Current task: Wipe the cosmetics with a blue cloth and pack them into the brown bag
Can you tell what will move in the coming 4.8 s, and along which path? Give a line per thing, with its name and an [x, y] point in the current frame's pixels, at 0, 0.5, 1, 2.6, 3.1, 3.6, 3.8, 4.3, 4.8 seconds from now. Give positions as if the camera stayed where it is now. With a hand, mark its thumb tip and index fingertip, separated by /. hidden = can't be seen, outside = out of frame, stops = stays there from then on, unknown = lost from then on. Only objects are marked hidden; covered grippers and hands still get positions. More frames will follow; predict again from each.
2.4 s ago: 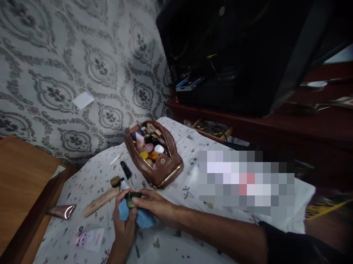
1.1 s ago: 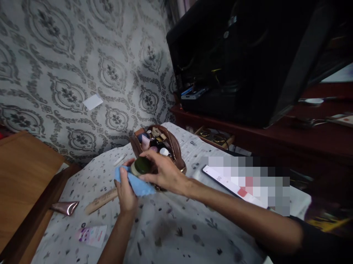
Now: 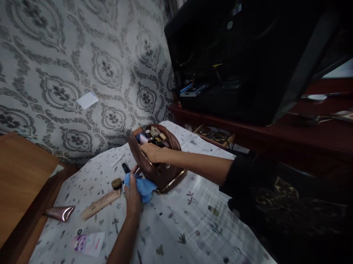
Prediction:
blue cloth: [143, 188] [142, 187] [145, 189] hidden [118, 196] [125, 188] [121, 181] [129, 197] [128, 211]
small olive and black jar: [116, 183] [116, 183] [116, 183] [116, 183] hidden hidden hidden [133, 194] [134, 198]
right hand: [142, 159]/[139, 155] [153, 150]/[147, 151] [152, 158]/[147, 157] [144, 153]/[141, 156] [139, 206]/[132, 205] [144, 205]/[135, 200] [143, 205]/[135, 202] [134, 198]/[134, 199] [130, 212]/[131, 210]

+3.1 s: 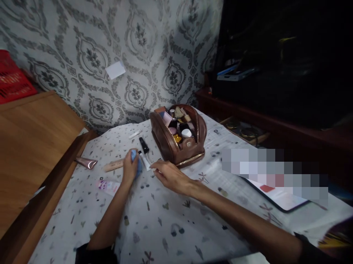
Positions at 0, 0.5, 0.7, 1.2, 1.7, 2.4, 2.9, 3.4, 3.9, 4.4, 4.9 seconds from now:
blue cloth: [136, 161] [142, 156] [138, 151] [147, 163] [147, 172] [147, 178] [149, 174] [147, 174] [151, 184] [147, 188] [159, 139]
small olive and black jar: hidden hidden hidden [151, 161] [152, 164] [153, 169] [157, 173] [155, 174] [153, 169] [151, 172] [182, 111]
left hand: [138, 152]/[138, 150] [142, 157]/[142, 150] [138, 153]/[137, 145] [148, 156]/[149, 151] [151, 166]/[152, 169] [146, 161]/[149, 161] [154, 165]/[154, 165] [153, 163]/[152, 163] [145, 157]/[150, 160] [144, 158]/[143, 158] [168, 142]/[173, 135]
right hand: [155, 171]/[149, 169] [158, 173]/[150, 167] [157, 173]/[150, 169] [153, 163]/[151, 166] [150, 172]/[148, 173] [153, 180]/[148, 163] [153, 181]/[150, 156] [154, 183]/[148, 159] [150, 179]/[148, 163] [151, 182]/[147, 163] [176, 120]/[175, 110]

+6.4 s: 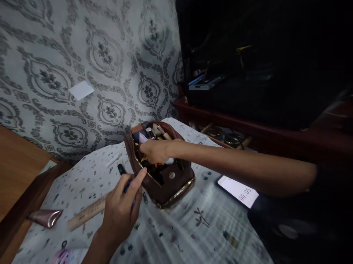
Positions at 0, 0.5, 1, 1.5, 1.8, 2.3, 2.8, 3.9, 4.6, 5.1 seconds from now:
blue cloth: [127, 186] [128, 186] [128, 187] [128, 186] [129, 186] hidden hidden [123, 236] [127, 191] [111, 202]
left hand: [139, 186]/[147, 167] [140, 187]/[147, 168] [140, 187]/[147, 168] [140, 186]/[147, 168] [140, 187]/[147, 167] [136, 190]/[141, 169] [132, 230]/[139, 217] [124, 227]/[128, 224] [126, 174]/[121, 168] [113, 185]/[113, 175]
right hand: [152, 161]/[149, 161] [148, 169]/[143, 165] [148, 164]/[142, 162] [150, 163]/[149, 163] [154, 155]/[157, 160] [162, 156]/[168, 164] [150, 161]/[154, 166] [134, 216]/[124, 219] [133, 213]/[125, 214] [132, 212]/[126, 209]

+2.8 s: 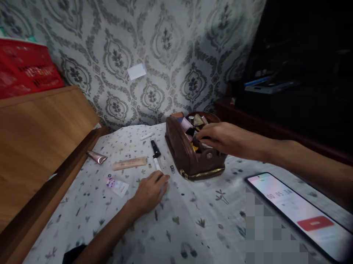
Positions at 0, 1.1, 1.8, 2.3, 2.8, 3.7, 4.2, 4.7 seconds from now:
blue cloth: hidden [154, 186] [156, 161] [145, 163] [136, 195] [147, 187] [145, 186] [144, 187]
slim black cosmetic bottle: [156, 149] [156, 149] [156, 146] [152, 145] [156, 176] [154, 173] stops
left hand: [166, 183]/[170, 178] [156, 180]/[158, 180] [159, 148]/[155, 143] [150, 152]/[150, 146] [148, 183]/[154, 174] [151, 173]/[150, 173] [149, 180]/[147, 175] [148, 179]/[146, 175]
right hand: [198, 139]/[198, 144] [163, 178]/[155, 177] [163, 175]/[156, 174] [163, 174]/[158, 171] [165, 162]/[163, 166] [159, 171]/[161, 170] [158, 171]/[165, 178] [160, 176]/[158, 167]

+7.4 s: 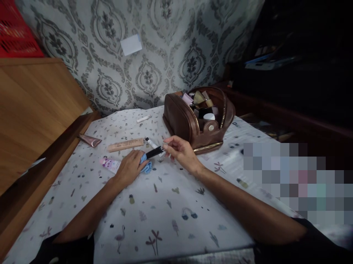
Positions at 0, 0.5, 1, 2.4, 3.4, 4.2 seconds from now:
blue cloth: [146, 164] [143, 149] [146, 157] [143, 160] stops
left hand: [148, 160]/[145, 158] [144, 140]/[142, 135] [152, 157]/[152, 150] [150, 159]/[148, 152] [149, 158]/[146, 151] [146, 152]/[146, 146]

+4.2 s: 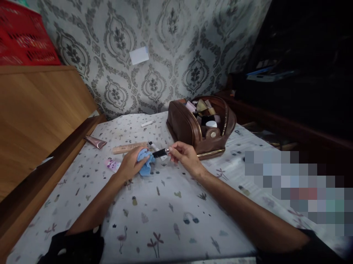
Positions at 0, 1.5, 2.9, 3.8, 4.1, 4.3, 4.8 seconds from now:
blue cloth: [145, 163] [162, 166] [182, 119] [183, 119] [183, 119] [183, 118] [184, 113]
slim black cosmetic bottle: [160, 153] [176, 139] [218, 117] hidden hidden hidden hidden
left hand: [150, 156]/[150, 150] [171, 151]/[168, 155] [197, 115]/[199, 117] [192, 113]/[197, 111] [192, 112]/[194, 112] [192, 111]/[193, 113] [192, 104]/[197, 102]
right hand: [167, 147]/[170, 152] [175, 143]/[169, 146] [239, 118]/[236, 115] [203, 122]/[197, 121] [203, 126]/[198, 125] [204, 125]/[202, 129] [210, 113]/[204, 117]

